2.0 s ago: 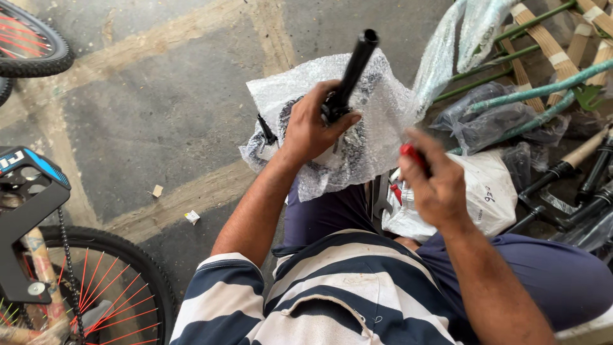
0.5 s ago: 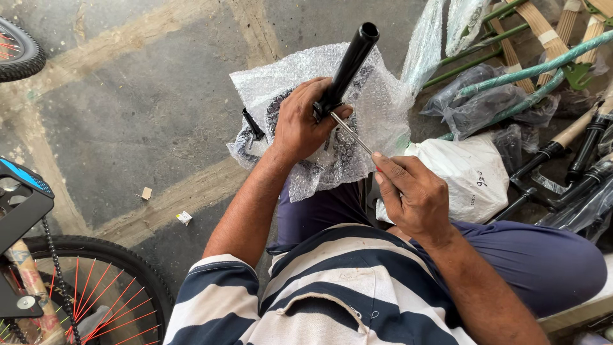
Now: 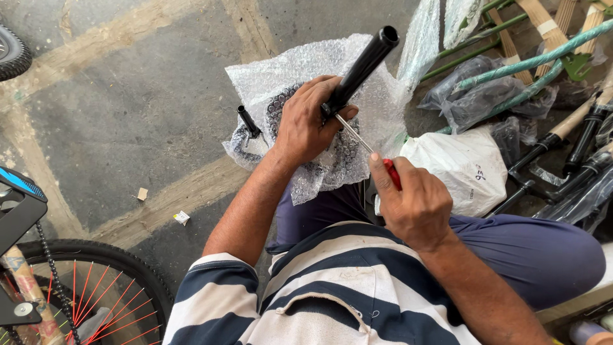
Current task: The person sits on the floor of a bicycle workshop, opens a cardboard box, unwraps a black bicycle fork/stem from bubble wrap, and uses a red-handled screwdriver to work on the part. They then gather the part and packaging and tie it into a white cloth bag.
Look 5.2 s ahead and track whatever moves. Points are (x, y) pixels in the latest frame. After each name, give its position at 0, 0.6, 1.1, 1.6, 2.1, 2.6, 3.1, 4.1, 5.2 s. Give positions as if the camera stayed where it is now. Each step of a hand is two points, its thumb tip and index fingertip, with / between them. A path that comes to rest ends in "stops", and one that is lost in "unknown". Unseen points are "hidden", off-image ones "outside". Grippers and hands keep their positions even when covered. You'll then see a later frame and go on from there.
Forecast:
red-handled screwdriver: (381, 161) (378, 165) (378, 164) (370, 165) (377, 163) stops
right hand: (387, 170)/(375, 151) (382, 170)/(371, 157) (383, 175)/(390, 152) (381, 168)/(380, 151) (384, 169)/(379, 157) (380, 175)/(385, 158) (387, 164)/(388, 146) (381, 170)/(389, 154) (382, 173)/(391, 151)

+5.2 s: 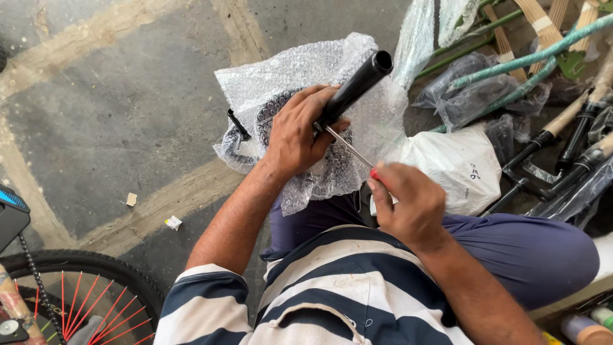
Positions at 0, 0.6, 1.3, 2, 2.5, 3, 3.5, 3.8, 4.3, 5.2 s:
bubble-wrapped bicycle saddle with black seat post: (312, 117) (314, 119) (311, 119) (313, 115) (289, 98) (302, 110) (323, 126) (356, 134) (307, 118) (285, 113)
red-handled screwdriver: (374, 172) (372, 172) (368, 173) (484, 210) (430, 275) (424, 279) (424, 279) (424, 279) hidden hidden
red and black rear reflector: hidden hidden hidden hidden hidden hidden (477, 244) (466, 259) (556, 247) (356, 96)
left hand: (348, 124)/(337, 90) (346, 124)/(334, 89) (345, 124)/(331, 90) (301, 120)/(293, 85) (285, 62)/(268, 30) (298, 81)/(271, 48) (319, 119)/(289, 83) (359, 136)/(327, 96) (304, 108)/(285, 91) (340, 124)/(327, 101)
right hand: (375, 184)/(385, 162) (372, 179)/(365, 165) (370, 181)/(369, 159) (476, 210)/(491, 197) (427, 273)/(443, 267) (433, 259)/(438, 259) (456, 239)/(458, 233) (459, 249)/(468, 248) (557, 259)/(581, 243) (353, 117)/(371, 82)

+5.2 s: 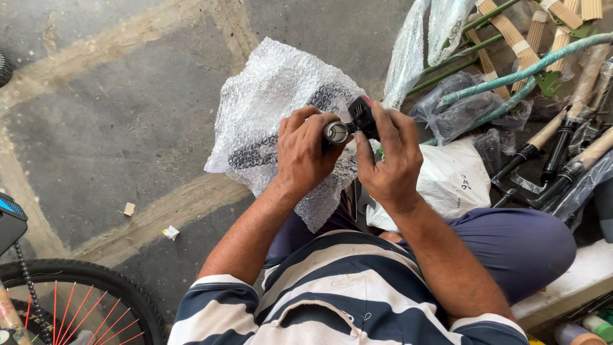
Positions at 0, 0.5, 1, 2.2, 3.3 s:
bubble-wrapped bicycle saddle with black seat post: (297, 129) (296, 129) (294, 129) (293, 131) (222, 222)
red and black rear reflector: (363, 114) (367, 115) (375, 128) (356, 126) hidden
left hand: (347, 139)/(336, 119) (347, 137)/(336, 120) (340, 139)/(335, 120) (340, 145)/(334, 120) (200, 194)/(190, 186)
right hand: (360, 132)/(377, 102) (371, 127)/(378, 104) (380, 115)/(376, 97) (377, 100)/(374, 90) (523, 257)/(535, 256)

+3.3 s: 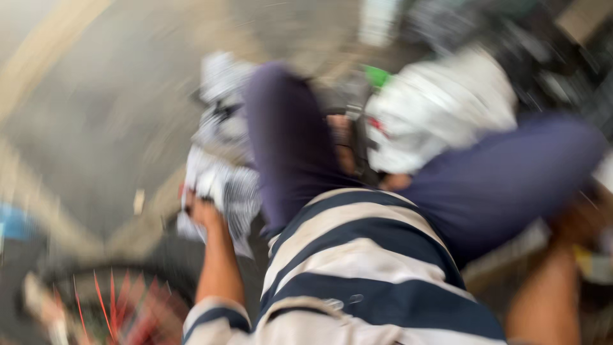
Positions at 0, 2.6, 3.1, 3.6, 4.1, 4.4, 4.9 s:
bubble-wrapped bicycle saddle with black seat post: (226, 105) hidden (309, 96) (289, 82) (277, 85) (280, 83) (286, 85)
red and black rear reflector: hidden hidden (549, 90) (352, 108) (304, 101) (296, 104) (275, 134)
right hand: (557, 177)/(572, 173) (454, 197)/(455, 192) (581, 114)/(568, 83) (376, 107)/(354, 67) (306, 117)/(290, 100) (298, 115)/(274, 116) (293, 138)/(270, 118)

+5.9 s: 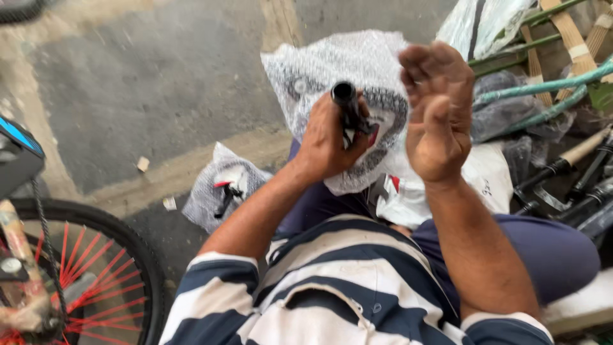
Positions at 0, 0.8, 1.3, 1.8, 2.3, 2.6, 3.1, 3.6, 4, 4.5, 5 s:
bubble-wrapped bicycle saddle with black seat post: (340, 105) (353, 109) (348, 109) (344, 105) (340, 107) (335, 104) (337, 104) (339, 107) (302, 80) (156, 159) (134, 192)
red and black rear reflector: (370, 134) (384, 164) (384, 150) (388, 145) (381, 147) (386, 142) (382, 148) (371, 132) (224, 77) (132, 152) (129, 194)
left hand: (365, 134)/(358, 99) (358, 167)/(353, 100) (365, 175)/(358, 101) (377, 178)/(364, 106) (391, 174)/(365, 99) (385, 155)/(365, 100) (387, 155)/(364, 106) (381, 152)/(337, 93) (180, 91)/(204, 75) (106, 159)/(111, 163) (113, 199)/(109, 206)
right hand: (428, 108)/(426, 66) (396, 162)/(401, 163) (399, 149)/(402, 152) (401, 134)/(399, 133) (392, 138)/(390, 136) (398, 140)/(400, 128) (395, 149)/(405, 131) (417, 145)/(420, 123) (485, 159)/(487, 138) (450, 159)/(454, 150) (427, 172)/(437, 163)

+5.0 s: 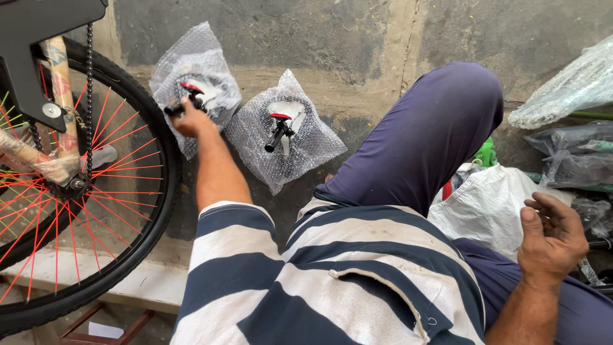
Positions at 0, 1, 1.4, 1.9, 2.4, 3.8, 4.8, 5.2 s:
bubble-wrapped bicycle saddle with black seat post: (284, 130) (279, 124) (244, 107) (255, 102) (262, 95) hidden hidden hidden
red and black rear reflector: (281, 117) (264, 102) (224, 82) (233, 72) (248, 69) hidden hidden hidden
white cloth bag: (488, 211) (488, 211) (488, 211) (488, 211) (488, 211) (520, 231) (516, 224) (518, 220)
left hand: (173, 86)/(166, 92) (255, 128)/(252, 124) (221, 98)/(208, 99) (260, 82)/(250, 66) (379, 90)/(376, 79) (522, 214)/(512, 206) (535, 211)/(520, 195) (482, 225)/(489, 206)
right hand: (523, 208)/(538, 204) (515, 213)/(530, 206) (511, 215)/(528, 206) (499, 218)/(514, 209) (492, 222)/(506, 213) (467, 237)/(480, 234) (482, 248)/(507, 238) (607, 336)/outside

